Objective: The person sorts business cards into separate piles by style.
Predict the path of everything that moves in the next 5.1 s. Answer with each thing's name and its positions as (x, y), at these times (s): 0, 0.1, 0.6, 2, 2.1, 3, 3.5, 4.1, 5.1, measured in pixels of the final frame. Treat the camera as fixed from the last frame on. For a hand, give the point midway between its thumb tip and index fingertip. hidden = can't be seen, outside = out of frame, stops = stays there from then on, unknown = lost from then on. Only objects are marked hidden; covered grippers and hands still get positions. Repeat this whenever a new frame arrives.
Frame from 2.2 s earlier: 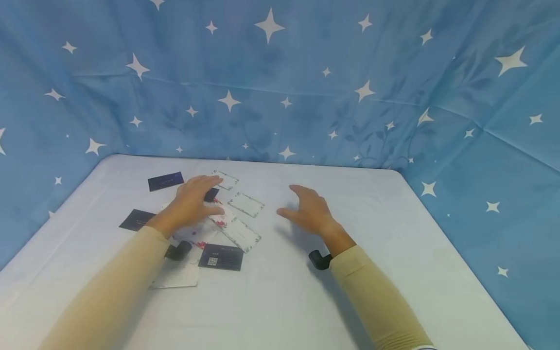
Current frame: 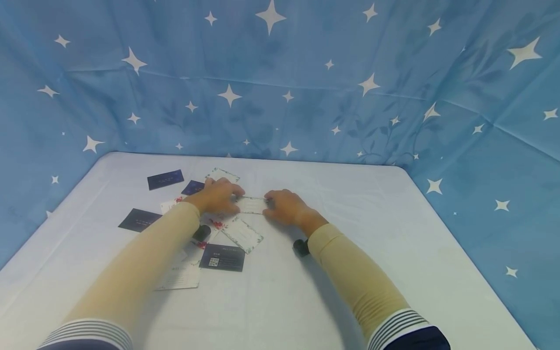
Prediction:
white card with green leafy border: (251, 205) (251, 205) (257, 209) (258, 204) (258, 205) (262, 193) (263, 184) stops
left hand: (246, 202) (247, 201) (253, 200) (254, 200) (254, 201) (253, 191) (255, 182) (255, 184) (251, 183)
right hand: (268, 204) (268, 203) (272, 206) (275, 205) (274, 205) (278, 194) (279, 184) (279, 185) (276, 188)

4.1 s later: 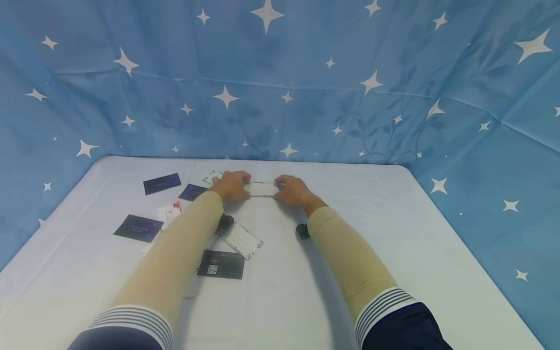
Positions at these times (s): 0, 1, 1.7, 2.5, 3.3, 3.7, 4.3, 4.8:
white card with green leafy border: (243, 240) (243, 240) (243, 240) (250, 236) (253, 235) (253, 231) (264, 193) (263, 191)
left hand: (254, 186) (249, 186) (244, 220) (243, 234) (244, 230) (246, 223) (255, 190) (255, 186)
right hand: (279, 188) (276, 191) (256, 239) (268, 239) (272, 232) (273, 225) (282, 190) (281, 187)

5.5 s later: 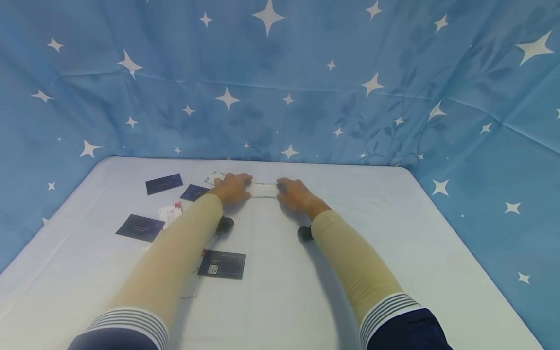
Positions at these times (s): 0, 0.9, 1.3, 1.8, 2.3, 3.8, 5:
white card with green leafy border: (214, 179) (223, 183) (225, 186) (229, 195) (226, 197) (261, 190) (263, 190)
left hand: (255, 186) (224, 183) (227, 190) (228, 196) (227, 192) (256, 187) (253, 184)
right hand: (281, 187) (269, 190) (249, 198) (239, 198) (240, 196) (278, 188) (280, 188)

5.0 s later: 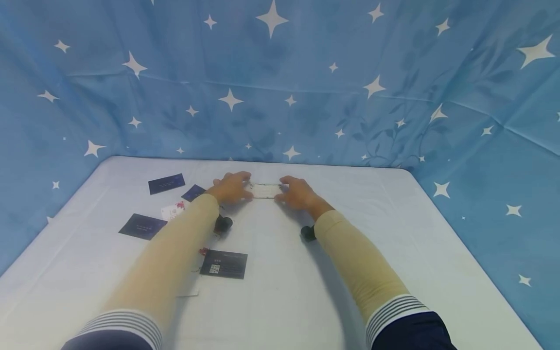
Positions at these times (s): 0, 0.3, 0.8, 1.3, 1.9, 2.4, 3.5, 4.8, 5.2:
plain cream business card: (191, 287) (191, 287) (191, 287) (191, 287) (179, 292) (181, 291) (209, 276) (254, 217) (265, 194)
left hand: (255, 184) (250, 188) (226, 213) (207, 240) (190, 276) (194, 280) (219, 267) (245, 213) (258, 191)
right hand: (282, 188) (278, 190) (264, 209) (235, 247) (227, 263) (221, 268) (219, 267) (273, 214) (281, 192)

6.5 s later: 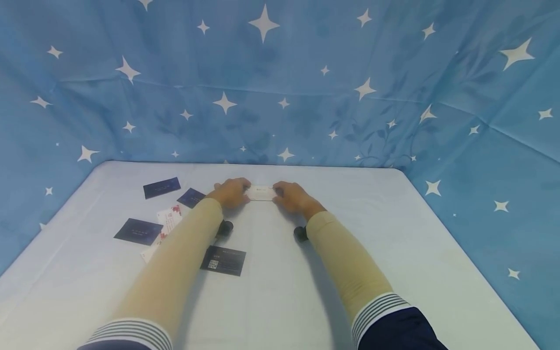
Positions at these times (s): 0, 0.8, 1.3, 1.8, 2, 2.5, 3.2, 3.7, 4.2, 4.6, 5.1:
plain cream business card: (260, 193) (256, 193) (244, 194) stops
white card with red flowers: (215, 222) (215, 222) (215, 222) (215, 222) (212, 223) (238, 221) (242, 221) (243, 223) (252, 213) (271, 200) (280, 195)
left hand: (253, 191) (248, 192) (236, 193) (226, 193) (228, 198) (235, 220) (235, 219) (236, 220) (247, 211) (265, 197) (273, 193)
right hand: (278, 192) (274, 193) (262, 193) (231, 215) (225, 228) (251, 224) (257, 218) (258, 218) (268, 212) (287, 199) (294, 193)

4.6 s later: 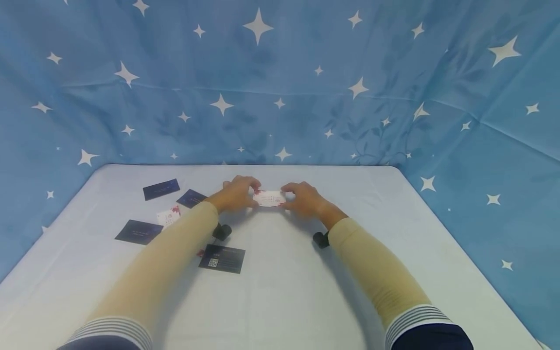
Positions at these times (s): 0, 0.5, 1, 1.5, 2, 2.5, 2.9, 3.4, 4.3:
white card with red flowers: (199, 244) (199, 244) (199, 244) (199, 244) (199, 244) (199, 244) (203, 240) (213, 230) (226, 226)
left hand: (263, 196) (271, 192) (268, 191) (268, 192) (255, 192) (205, 225) (202, 234) (213, 229) (224, 227)
right hand: (284, 197) (291, 192) (291, 192) (290, 192) (286, 194) (253, 213) (238, 227) (229, 248) (240, 226)

